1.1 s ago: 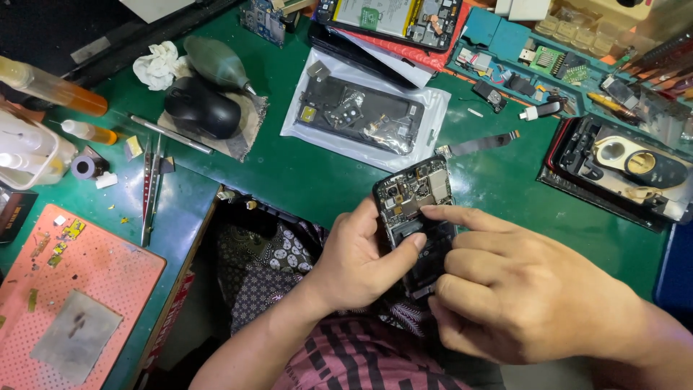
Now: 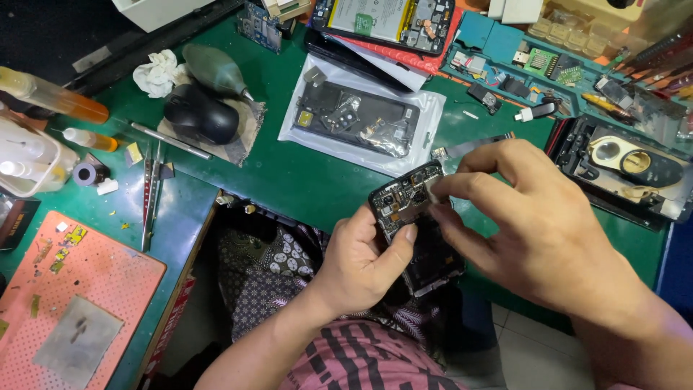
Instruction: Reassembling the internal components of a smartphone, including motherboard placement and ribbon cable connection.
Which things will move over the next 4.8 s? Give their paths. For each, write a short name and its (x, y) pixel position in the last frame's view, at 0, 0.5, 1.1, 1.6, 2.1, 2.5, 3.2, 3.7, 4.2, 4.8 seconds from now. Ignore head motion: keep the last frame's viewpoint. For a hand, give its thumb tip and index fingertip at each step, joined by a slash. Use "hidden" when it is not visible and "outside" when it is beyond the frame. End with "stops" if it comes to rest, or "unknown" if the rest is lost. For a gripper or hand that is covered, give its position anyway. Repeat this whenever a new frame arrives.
opened black smartphone frame: (418, 230) (418, 236) (427, 249) (411, 250) (412, 249) (411, 243) (417, 213) (487, 204) (467, 201) (467, 201)
smartphone motherboard: (409, 196) (407, 199) (418, 214) (408, 211) (408, 215) (427, 210) (610, 130) (626, 95) outside outside
left hand: (412, 232)/(397, 237) (413, 235)/(410, 218) (425, 244)/(434, 198) (411, 214)/(409, 230) (409, 225)/(418, 223) (426, 249)/(417, 215) (423, 216)/(436, 178) (484, 208)/(516, 175) (690, 47)/outside outside
right hand: (438, 204)/(440, 183) (427, 221)/(429, 187) (430, 232)/(452, 196) (423, 221)/(440, 205) (425, 224)/(443, 204) (438, 214)/(449, 220) (600, 153)/outside (650, 139)/outside outside (650, 53)/outside

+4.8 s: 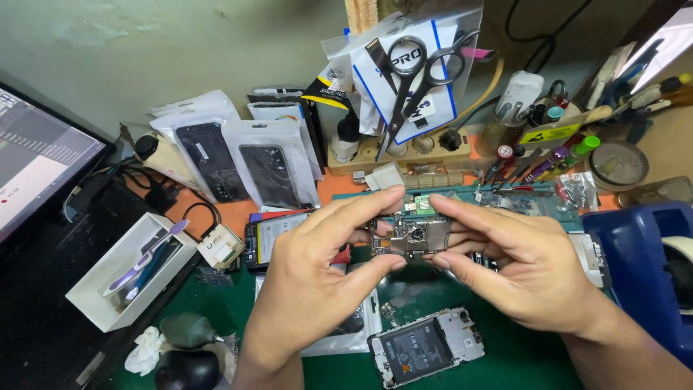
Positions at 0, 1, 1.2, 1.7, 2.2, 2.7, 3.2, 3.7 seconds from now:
smartphone motherboard: (410, 234) (410, 249) (411, 250) (413, 252) (415, 260) stops
left hand: (402, 258)/(398, 193) (398, 270)/(377, 180) (400, 268)/(382, 183) (401, 281)/(372, 185) (407, 301)/(366, 185) (403, 297)/(369, 187) (395, 276)/(378, 198) (394, 281)/(375, 199)
right hand: (441, 263)/(436, 199) (445, 277)/(444, 220) (443, 276)/(445, 227) (442, 279)/(447, 212) (450, 290)/(445, 219) (443, 289)/(442, 225) (443, 283)/(439, 237) (444, 284)/(444, 228)

